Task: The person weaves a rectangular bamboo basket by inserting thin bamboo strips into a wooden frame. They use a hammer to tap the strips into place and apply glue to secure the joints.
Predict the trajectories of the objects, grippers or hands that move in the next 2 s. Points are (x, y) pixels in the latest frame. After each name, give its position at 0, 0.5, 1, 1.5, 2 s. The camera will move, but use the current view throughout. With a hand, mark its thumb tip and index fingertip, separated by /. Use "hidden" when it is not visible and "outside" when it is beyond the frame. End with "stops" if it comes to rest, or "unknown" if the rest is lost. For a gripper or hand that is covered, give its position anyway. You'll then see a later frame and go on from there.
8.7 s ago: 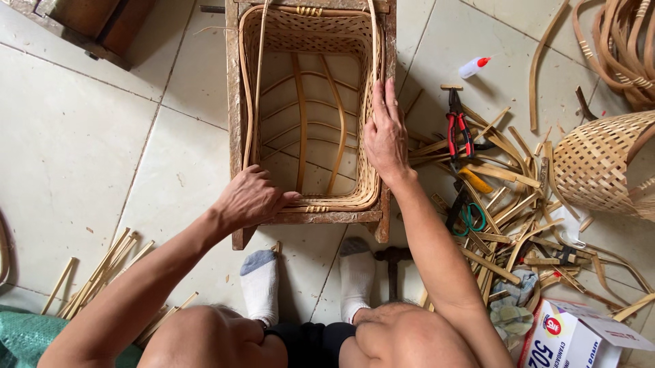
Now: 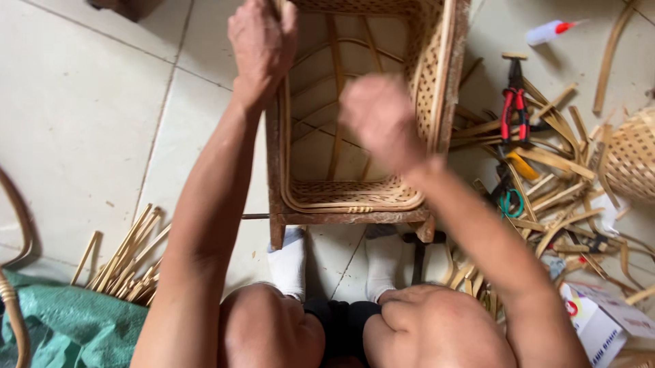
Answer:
long bent bamboo rim strip: (412, 200) (417, 201) (419, 201) (412, 193) (391, 189)
left hand: (282, 1)/(279, 19) outside outside outside outside
right hand: (340, 109)/(344, 100) outside outside (481, 116)/(519, 107) (510, 164)/(508, 165)

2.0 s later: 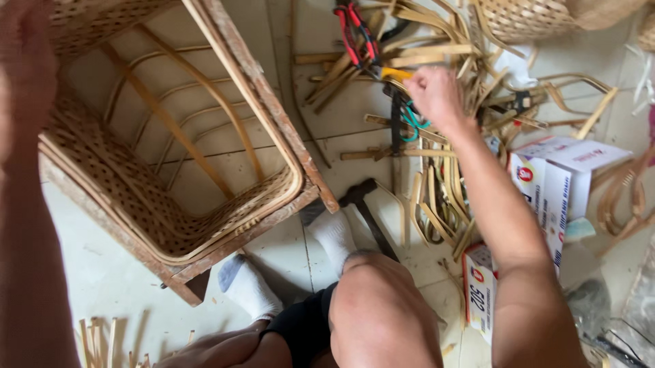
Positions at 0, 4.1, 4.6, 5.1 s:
yellow-handled pruning shears: (397, 74) (401, 28) (380, 64) (380, 64)
right hand: (410, 83)/(411, 84) (383, 52)/(416, 21) (157, 22)/(156, 22) (92, 10)/(91, 4)

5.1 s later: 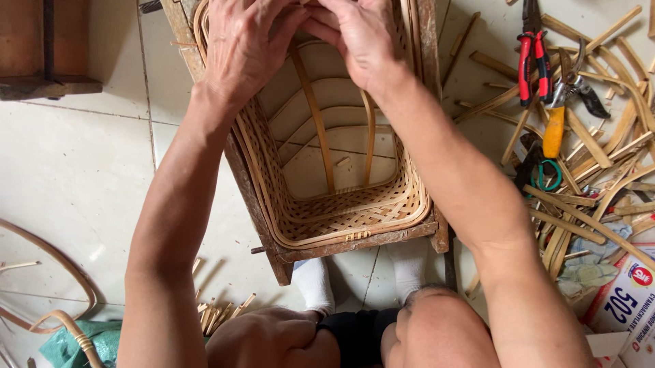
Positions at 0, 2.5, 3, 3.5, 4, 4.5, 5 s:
dark metal hammer: (449, 264) (449, 264) (449, 264) (433, 221) (487, 269) (368, 248) (442, 231)
long bent bamboo rim strip: (422, 213) (384, 187) (456, 193) (431, 194) (408, 195) hidden hidden
right hand: outside (394, 192)/(405, 179) (334, 226)/(332, 222) (434, 233)/(447, 227) (448, 346)/(439, 338) (382, 261)/(374, 237) (441, 247)/(443, 224)

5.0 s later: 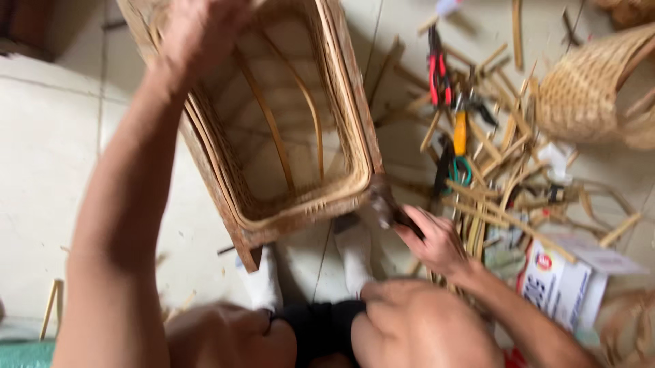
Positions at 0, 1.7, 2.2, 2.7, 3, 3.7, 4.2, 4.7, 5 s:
dark metal hammer: (399, 217) (422, 170) (343, 212) (338, 189) (380, 19) (88, 14) (458, 169) (391, 240) (402, 239)
long bent bamboo rim strip: hidden hidden hidden (348, 159) (360, 193) (366, 194) (374, 196) (376, 192) (361, 200)
right hand: (399, 232)/(400, 210) (375, 177)/(393, 173) (303, 205)/(294, 201) (307, 190)/(307, 180) (355, 17)/(356, 28) (120, 22)/(138, 20) (448, 181)/(453, 162) (412, 208)/(413, 197) (302, 149)/(297, 149)

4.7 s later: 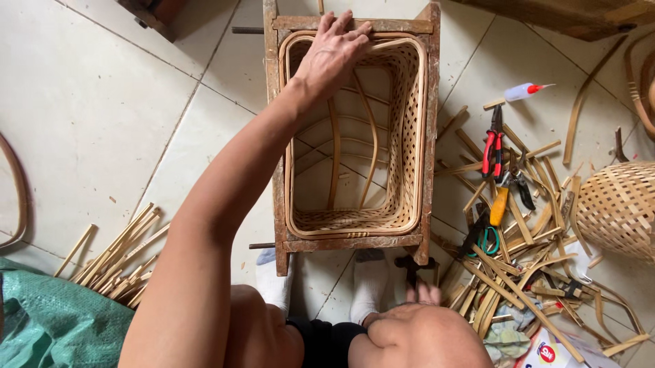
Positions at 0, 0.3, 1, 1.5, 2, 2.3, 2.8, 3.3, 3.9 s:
dark metal hammer: (413, 274) (426, 278) stops
long bent bamboo rim strip: (411, 226) (396, 228) (394, 234) (382, 230) (381, 233) (377, 236) (387, 233) (430, 225) (430, 226)
left hand: (340, 49)/(370, 39) (351, 47)/(371, 39) (376, 52)/(384, 39) (369, 55)/(365, 50) (370, 49)/(372, 43) (372, 51)/(367, 33) (369, 52)/(378, 29) (367, 54)/(373, 33) (372, 42)/(376, 38)
right hand: (442, 251)/(445, 242) (370, 161)/(364, 161) (292, 51)/(290, 57) (289, 132)/(295, 132) (299, 132)/(291, 125) (303, 133)/(295, 125) (438, 148)/(403, 136) (441, 128)/(418, 113) (437, 129)/(415, 117)

